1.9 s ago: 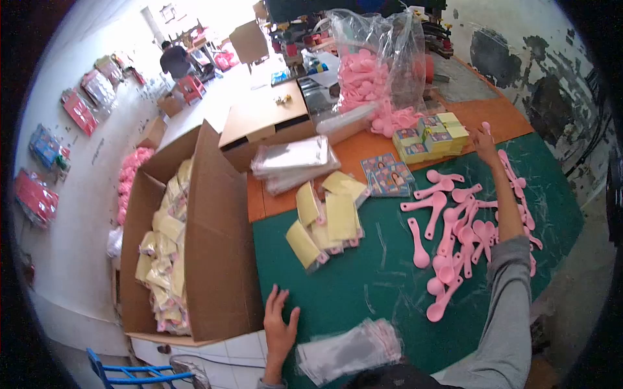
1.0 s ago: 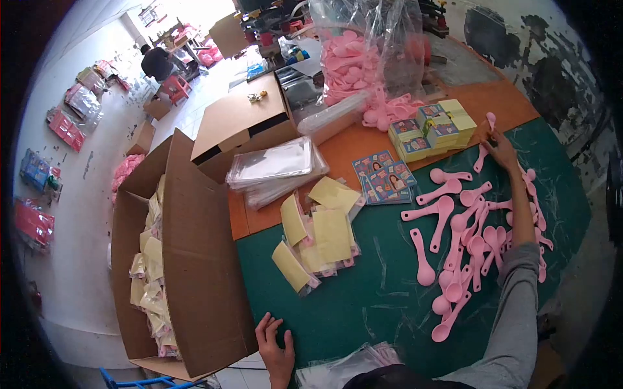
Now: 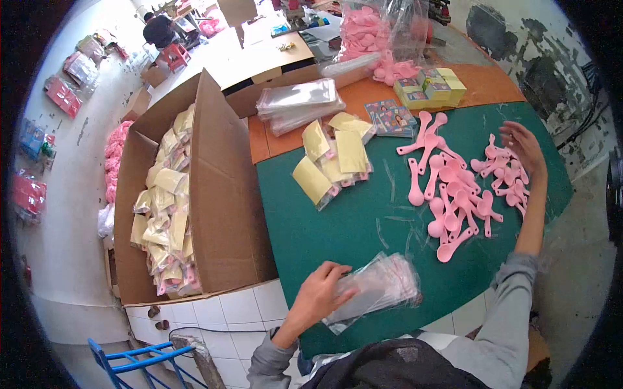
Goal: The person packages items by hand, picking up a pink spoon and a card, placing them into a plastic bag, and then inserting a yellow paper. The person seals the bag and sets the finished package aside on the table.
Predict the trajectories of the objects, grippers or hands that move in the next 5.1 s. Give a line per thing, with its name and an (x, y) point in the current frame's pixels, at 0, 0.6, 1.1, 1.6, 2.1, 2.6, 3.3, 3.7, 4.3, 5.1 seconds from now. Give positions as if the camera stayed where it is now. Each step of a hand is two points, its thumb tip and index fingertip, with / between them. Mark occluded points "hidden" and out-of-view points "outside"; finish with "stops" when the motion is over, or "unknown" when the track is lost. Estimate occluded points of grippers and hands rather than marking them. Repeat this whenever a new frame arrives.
pink plastic spoon: hidden (437, 161) (407, 260) (403, 243) (390, 246) (386, 250) (372, 261) (356, 269) (281, 294) (318, 276)
clear plastic bag: (365, 287) (366, 287) (365, 281) (361, 270) (354, 275) (357, 271) (365, 259) (358, 268) (294, 294) (330, 265)
picture card with yellow back: hidden hidden hidden hidden hidden hidden hidden hidden (401, 122) (349, 210)
left hand: (351, 288)/(349, 270) (358, 276)/(355, 269) (357, 274)/(355, 269) (358, 284)/(357, 281) (351, 286)/(347, 278) (352, 271)/(345, 258) (356, 268)/(360, 257) (346, 269)/(362, 261) (246, 300)/(279, 286) (313, 253)/(329, 250)
right hand: (513, 133)/(506, 126) (436, 184)/(430, 181) (427, 231)/(426, 223) (423, 228)/(426, 220) (411, 231)/(414, 226) (417, 224)/(419, 220) (385, 237)/(392, 232) (428, 245)/(435, 233) (414, 118)/(415, 112) (377, 191)/(374, 180)

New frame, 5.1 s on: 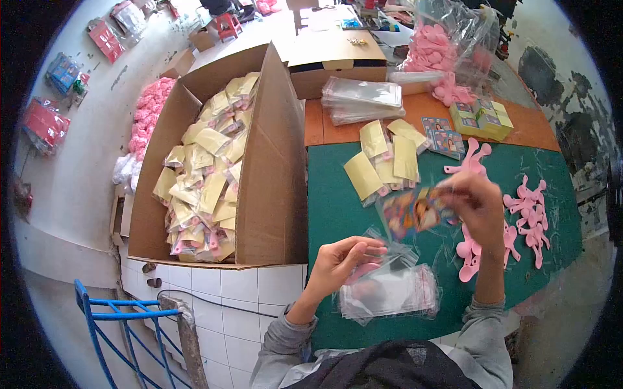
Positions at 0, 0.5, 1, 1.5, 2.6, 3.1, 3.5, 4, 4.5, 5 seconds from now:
pink plastic spoon: (364, 268) (359, 273) (371, 273) (382, 272) hidden hidden (385, 262) (386, 265) (387, 269) (387, 273)
clear plastic bag: (378, 261) (371, 261) (387, 270) (390, 264) (379, 239) (377, 251) (376, 243) (378, 248) (378, 253) (376, 257)
picture card with yellow back: (414, 211) (407, 249) (393, 269) (390, 261) (379, 229) (377, 242) (376, 233) (377, 240) (377, 245) (376, 247)
left hand: (366, 245)/(379, 246) (363, 249)/(375, 243) (388, 270)/(396, 241) (359, 271)/(345, 224) (358, 277)/(351, 248) (369, 279)/(366, 251) (369, 272)/(368, 251) (375, 283)/(378, 262) (375, 283)/(380, 266) (365, 286)/(375, 283)
right hand: (443, 200)/(442, 189) (437, 238)/(435, 232) (402, 271)/(405, 263) (415, 261)/(418, 253) (374, 284)/(374, 275) (375, 296)/(377, 289) (446, 295)/(445, 285) (387, 296)/(389, 283) (394, 310)/(395, 302) (451, 265)/(460, 240)

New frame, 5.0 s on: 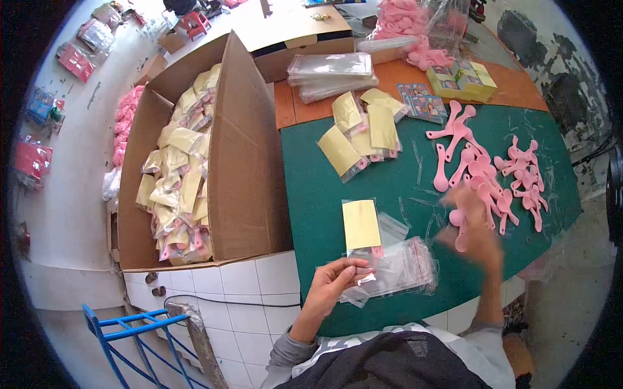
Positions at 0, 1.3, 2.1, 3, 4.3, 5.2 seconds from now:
pink plastic spoon: (377, 251) (373, 262) (358, 178) stops
clear plastic bag: (362, 235) (356, 237) (339, 159) stops
picture card with yellow back: (361, 225) (355, 233) (337, 155) stops
pink plastic spoon: (471, 237) (471, 237) (474, 235) (419, 228) (355, 259) (361, 267)
clear plastic bag: hidden hidden (378, 242) (377, 247) (359, 242) (369, 253)
picture card with yellow back: hidden hidden hidden hidden (430, 107) (399, 242)
left hand: (353, 268)/(364, 263) (348, 266)/(343, 257) (369, 235)/(360, 219) (369, 250)/(364, 241) (342, 239)/(358, 238) (366, 246)/(374, 239)
right hand: (444, 236)/(450, 208) (376, 255)/(376, 244) (487, 247)/(487, 236) (445, 227)/(448, 222) (433, 97)/(442, 95) (419, 224)/(415, 215)

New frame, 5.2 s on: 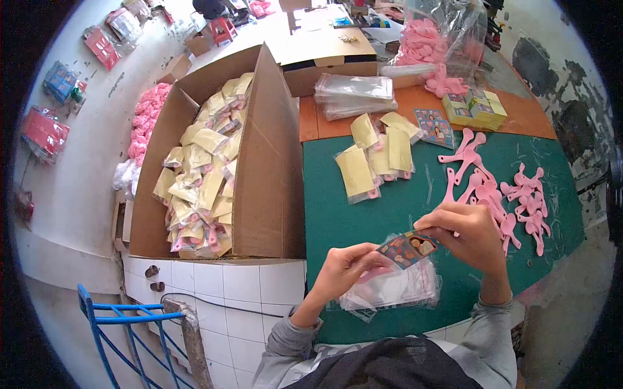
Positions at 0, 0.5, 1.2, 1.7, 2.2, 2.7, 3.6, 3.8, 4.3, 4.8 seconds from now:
pink plastic spoon: (371, 273) (382, 267) (394, 259) (391, 262) hidden hidden (391, 276) (390, 272) (386, 273) (382, 273)
clear plastic bag: (380, 261) (393, 263) (401, 255) (379, 247) (378, 252) (381, 252) (378, 258) (374, 254) (367, 255) (364, 252)
picture card with yellow back: (409, 248) (400, 262) (397, 251) (378, 237) (377, 243) (379, 244) (376, 248) (372, 247) (365, 250) (363, 248)
left hand: (377, 254)/(384, 249) (386, 266)/(382, 228) (360, 260)/(340, 227) (367, 291)/(363, 261) (371, 288)/(373, 263) (379, 280)/(378, 255) (368, 289)/(365, 274) (369, 283)/(365, 278) (367, 283)/(361, 281) (362, 280)/(354, 276)
right hand: (427, 233)/(424, 225) (403, 265)/(398, 255) (413, 264)/(418, 254) (375, 297)/(379, 287) (380, 301)/(381, 293) (398, 310)/(399, 303) (393, 284)/(395, 277) (395, 272)/(394, 274) (388, 269)/(390, 271) (384, 268)/(386, 263)

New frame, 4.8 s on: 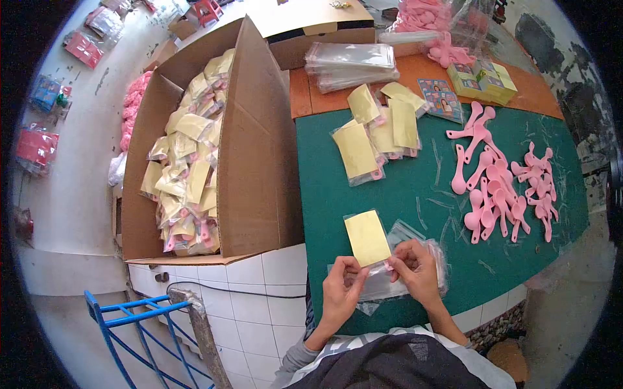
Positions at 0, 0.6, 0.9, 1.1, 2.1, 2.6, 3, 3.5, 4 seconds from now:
pink plastic spoon: (388, 264) (384, 181) stops
clear plastic bag: (368, 241) (371, 157) stops
picture card with yellow back: (367, 237) (371, 152) stops
pink plastic spoon: (458, 170) (460, 170) (480, 155) (483, 180) (426, 237) (413, 244) (361, 273) (373, 274) (382, 273)
clear plastic bag: hidden hidden (400, 237) (399, 248) (395, 245) (405, 243) (374, 266) (386, 260) (391, 259)
picture card with yellow back: hidden hidden hidden hidden hidden hidden (444, 105) (434, 134) (427, 245)
left hand: (366, 272)/(358, 267) (373, 201)/(361, 174) (394, 247)/(390, 220) (391, 249)/(394, 230) (387, 251)/(381, 237) (393, 245)/(401, 243) (348, 259)/(371, 251) (370, 237)/(386, 234) (389, 245)/(398, 231)
right hand: (390, 260)/(392, 253) (455, 160)/(463, 151) (477, 162)/(481, 148) (478, 177)/(475, 164) (451, 223)/(458, 210) (427, 234)/(437, 225) (446, 99)/(457, 98) (458, 127)/(460, 124) (455, 231)/(455, 224)

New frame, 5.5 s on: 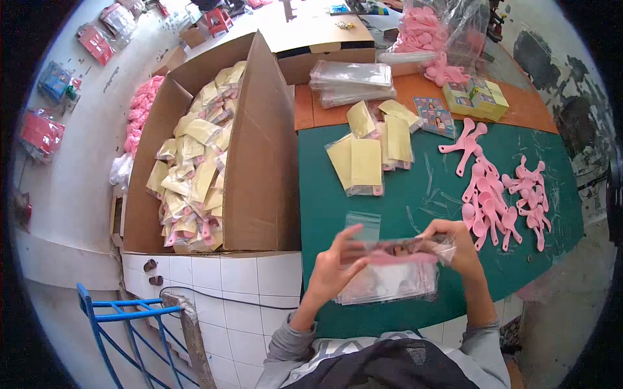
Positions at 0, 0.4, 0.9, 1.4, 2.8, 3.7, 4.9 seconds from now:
pink plastic spoon: (399, 259) (374, 269) (376, 264) (378, 258) (380, 267) (382, 271) (350, 144)
clear plastic bag: (404, 251) (365, 248) (366, 245) (368, 242) (367, 252) (363, 251) (341, 137)
picture card with yellow back: (397, 248) (364, 239) (366, 233) (367, 230) (365, 240) (361, 246) (340, 132)
pink plastic spoon: (452, 148) (452, 148) (452, 148) (452, 148) (452, 148) (452, 148) (457, 167)
left hand: (366, 258)/(356, 223) (356, 275)/(345, 241) (359, 296)/(348, 259) (351, 292)/(346, 262) (352, 278)/(370, 271) (359, 275)/(352, 271) (356, 239)/(353, 209)
right hand: (420, 245)/(420, 243) (382, 288)/(376, 271) (375, 268)/(370, 255) (366, 294)/(365, 283) (383, 281)/(384, 267) (385, 264)/(390, 262) (463, 168)/(460, 163)

